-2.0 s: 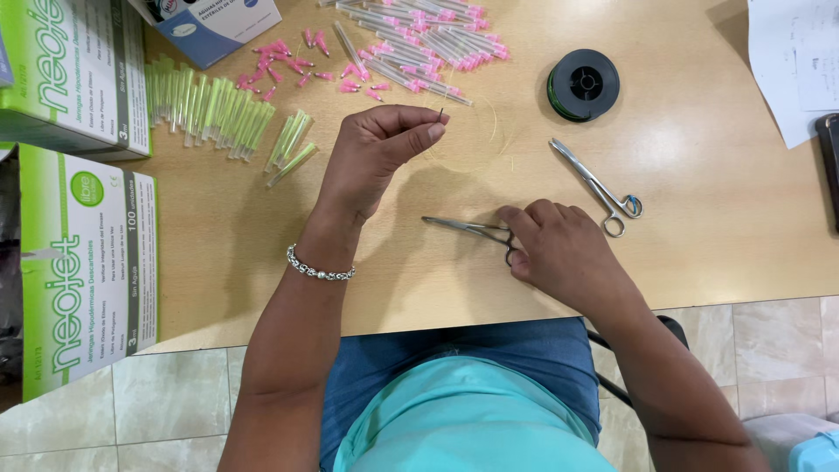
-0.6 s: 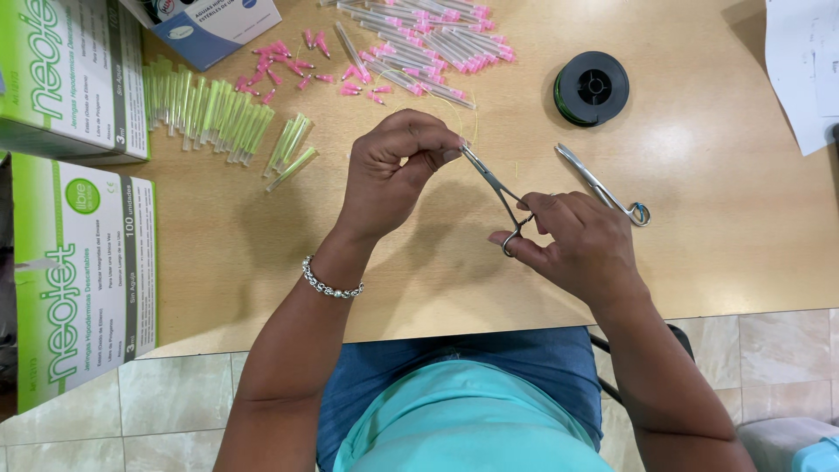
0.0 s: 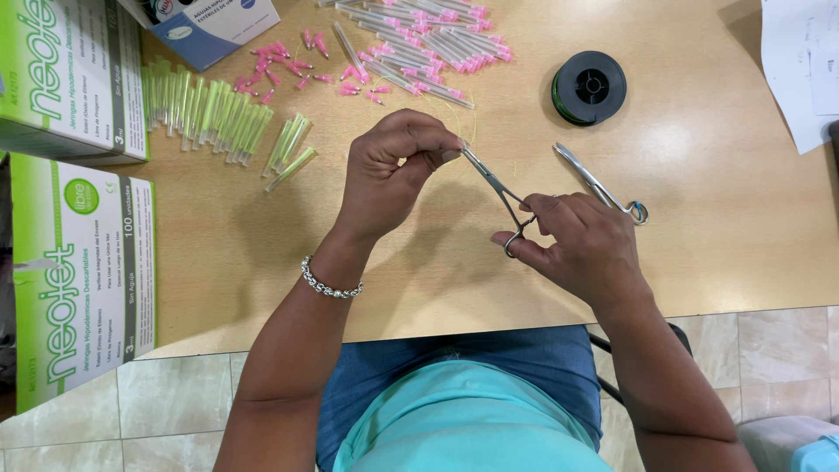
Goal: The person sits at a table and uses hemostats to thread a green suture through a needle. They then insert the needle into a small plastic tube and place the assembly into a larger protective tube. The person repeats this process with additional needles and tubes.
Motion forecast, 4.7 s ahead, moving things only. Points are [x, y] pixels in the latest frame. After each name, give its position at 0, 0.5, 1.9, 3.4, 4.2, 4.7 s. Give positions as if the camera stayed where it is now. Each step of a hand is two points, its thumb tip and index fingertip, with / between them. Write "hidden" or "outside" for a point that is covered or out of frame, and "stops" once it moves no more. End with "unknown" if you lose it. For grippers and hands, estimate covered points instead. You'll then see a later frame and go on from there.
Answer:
curved steel hemostat: [499, 191] [499, 192] [487, 230] [486, 223] [484, 223] [496, 240]
yellow-green suture thread: [454, 102] [432, 122] [463, 116] [492, 89] [478, 123] [427, 200]
thin metal needle: [460, 148] [460, 149] [449, 129] [476, 153] [466, 163] [469, 159]
pink needle hub: hidden hidden hidden [411, 115] [411, 115] [476, 159]
left hand: [457, 149]/[465, 143] [456, 151]/[467, 152] [450, 138]/[455, 129] [474, 166]/[477, 159] [466, 163]/[471, 161] [473, 163]/[479, 159]
right hand: [506, 228]/[527, 205] [502, 228]/[526, 206] [522, 269]/[512, 211] [484, 131]/[491, 139] [516, 248]/[513, 205] [536, 264]/[540, 239]

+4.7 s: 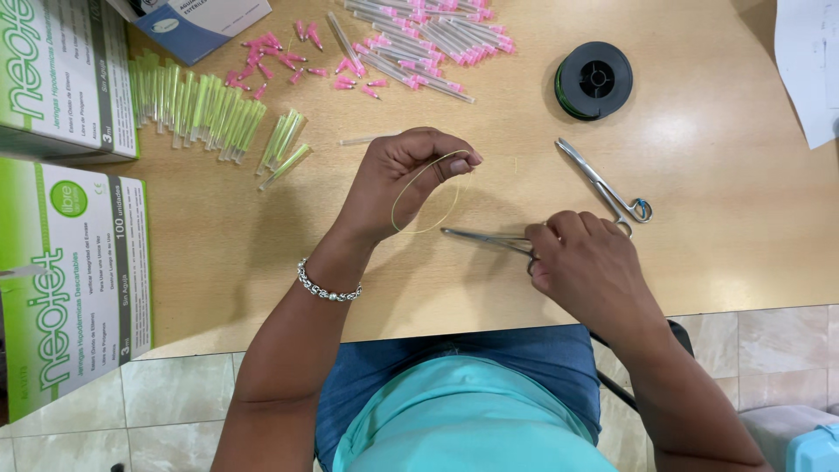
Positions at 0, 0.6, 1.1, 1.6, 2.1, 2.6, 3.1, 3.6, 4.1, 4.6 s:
curved steel hemostat: [496, 240] [518, 212] [514, 206] [512, 207] [510, 210] [532, 197] [522, 218] stops
yellow-green suture thread: [425, 203] [427, 219] [427, 219] [424, 221] [420, 222] [420, 205] [446, 202] [450, 201] [463, 200] [458, 202]
thin metal needle: [468, 160] [472, 178] [467, 176] [466, 177] [465, 180] [464, 154] [450, 130] [466, 152] stops
pink needle hub: [475, 160] [481, 174] [480, 176] [478, 177] [476, 181] [469, 166] stops
left hand: [472, 164]/[478, 160] [457, 175]/[481, 175] [457, 177]/[477, 171] [458, 176]/[477, 176] [460, 172]/[479, 174] [462, 152]/[471, 148] [449, 140]/[449, 132] [463, 160]/[465, 148] [462, 167]/[466, 156] [464, 168]/[464, 154]
right hand: [537, 264]/[541, 238] [500, 247]/[571, 235] [500, 240]/[565, 232] [500, 243]/[563, 231] [514, 240]/[557, 233] [512, 251]/[558, 204] [558, 195]/[557, 166] [474, 141]/[474, 137] [473, 137]/[482, 149] [480, 136]/[478, 140]

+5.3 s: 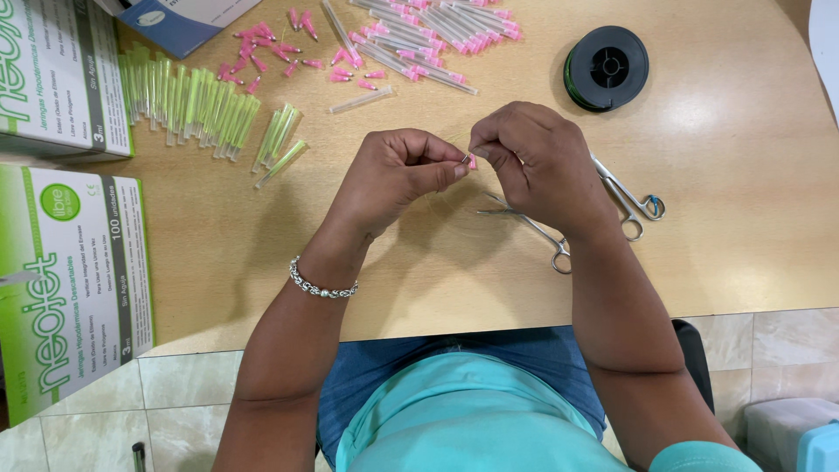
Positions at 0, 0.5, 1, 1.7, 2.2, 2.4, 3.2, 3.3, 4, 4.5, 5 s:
curved steel hemostat: [527, 220] [527, 220] [527, 220] [539, 214] [528, 230] [542, 228] [498, 182] stops
yellow-green suture thread: [465, 199] [461, 210] [457, 210] [471, 84] [478, 132] [476, 137] [465, 83] [466, 83] [494, 93] [475, 89] [475, 89]
thin metal needle: [467, 159] [467, 154] [457, 149] [363, 71] [398, 99] [408, 105] [486, 158] stops
left hand: [467, 176]/[465, 161] [464, 161]/[464, 151] [454, 152]/[464, 148] [365, 82]/[364, 67] [399, 96]/[395, 82] [411, 103]/[407, 87] [480, 163]/[481, 154] [481, 161]/[481, 153] [477, 162]/[480, 160] stops
right hand: [476, 136]/[478, 150] [479, 134]/[476, 137] [493, 128]/[487, 115] [573, 257]/[574, 207] [589, 248]/[571, 225] [560, 250]/[565, 224] [558, 272]/[459, 243] [557, 273]/[462, 245] [542, 285]/[472, 247] [506, 278]/[480, 247] [510, 282]/[475, 251]

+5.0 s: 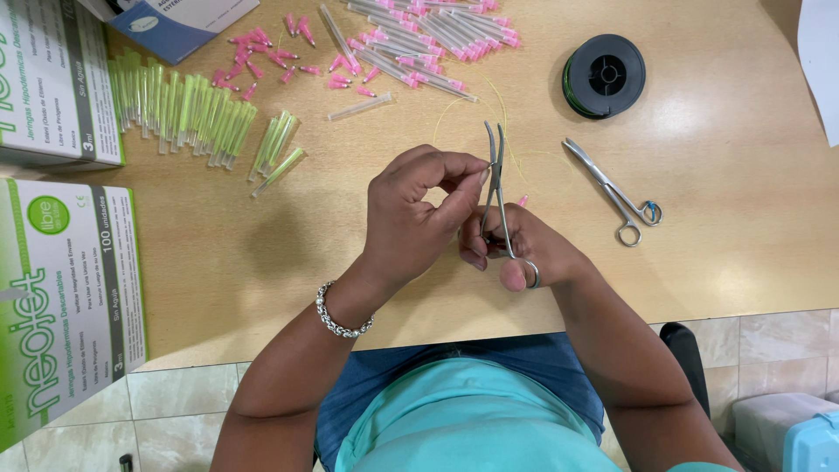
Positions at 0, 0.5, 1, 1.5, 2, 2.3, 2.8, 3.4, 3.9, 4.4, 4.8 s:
yellow-green suture thread: [480, 100] [477, 103] [476, 102] [499, 105] [495, 106] [494, 111] [507, 133] stops
left hand: [478, 174]/[481, 167] [480, 177]/[482, 166] [478, 175]/[482, 170] [475, 170]/[483, 172] [475, 168]/[482, 170] [472, 166]/[478, 171] stops
right hand: [515, 292]/[478, 259] [506, 296]/[479, 261] [504, 287]/[488, 260] [521, 293]/[487, 259] [510, 294]/[476, 255] [503, 291]/[478, 258] [497, 278]/[494, 263] [487, 282]/[497, 265] [500, 283]/[496, 263] [499, 288]/[494, 264] [486, 288]/[495, 265]

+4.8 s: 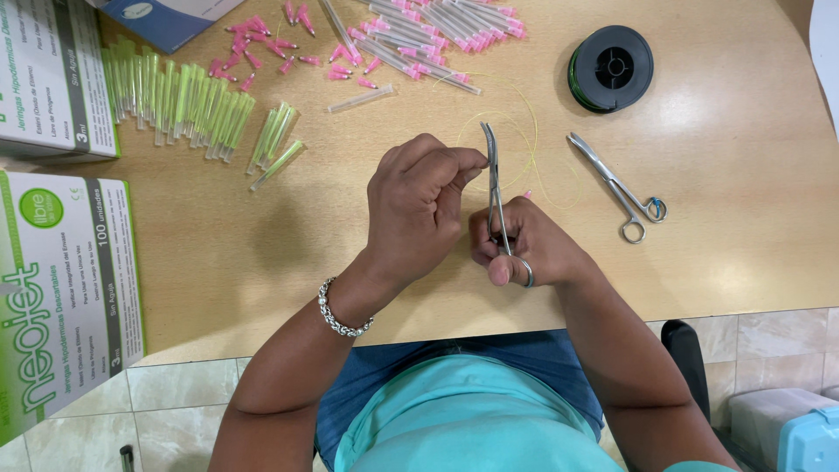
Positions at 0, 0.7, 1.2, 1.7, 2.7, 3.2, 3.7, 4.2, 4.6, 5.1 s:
curved steel hemostat: [496, 193] [492, 194] [634, 124] [631, 135] [629, 141] [636, 147] [636, 155] [633, 164] stops
yellow-green suture thread: [514, 128] [520, 122] [532, 130] [542, 137] [547, 133] [545, 140] [543, 146] [545, 144] [550, 153] [550, 152]
thin metal needle: [486, 163] [477, 158] [488, 170] [490, 175] [492, 177] stops
left hand: [470, 161]/[482, 165] [459, 153]/[475, 159] [475, 169]/[483, 172] [481, 172]/[489, 177] [485, 179]/[493, 182] [490, 188]/[492, 180] stops
right hand: [489, 284]/[497, 261] [474, 280]/[480, 243] [504, 159]/[553, 144] [498, 163]/[550, 150] [505, 159]/[558, 147] [508, 167]/[560, 147] [507, 173]/[563, 152] stops

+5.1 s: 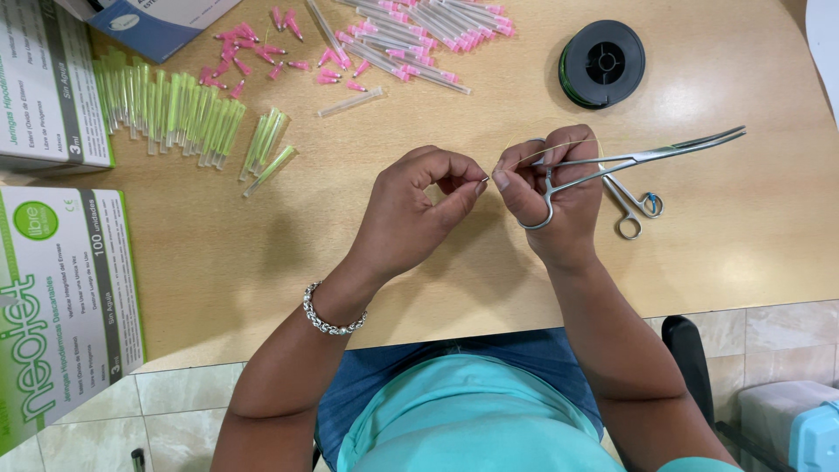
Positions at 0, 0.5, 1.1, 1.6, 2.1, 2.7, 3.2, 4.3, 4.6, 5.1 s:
curved steel hemostat: [624, 161] [628, 157] [627, 142] [614, 140] [584, 138] [471, 233] [490, 187] [457, 154] [461, 158] [459, 162]
yellow-green suture thread: [537, 151] [541, 149] [558, 148] [594, 105] [521, 109] [494, 187] [507, 147] [425, 70] [402, 66] [420, 62]
thin metal needle: [484, 180] [485, 182] [481, 200] [473, 190] [465, 159] [434, 135] [441, 140] [431, 131] [447, 139] [445, 137]
left hand: [480, 186]/[481, 181] [484, 189]/[490, 176] [486, 200]/[490, 190] [478, 187]/[478, 177] [468, 169]/[470, 154] [438, 143]/[439, 132] [444, 140]/[447, 130] [427, 138]/[424, 125] [443, 143]/[442, 131] [437, 145]/[438, 135]
right hand: [494, 171]/[550, 155] [502, 167]/[557, 154] [503, 170]/[552, 145] [503, 169]/[540, 150] [499, 181]/[518, 164] [494, 331]/[455, 266] [525, 273]/[469, 233] [506, 245]/[439, 220] [525, 243]/[450, 232] [517, 240]/[460, 238]

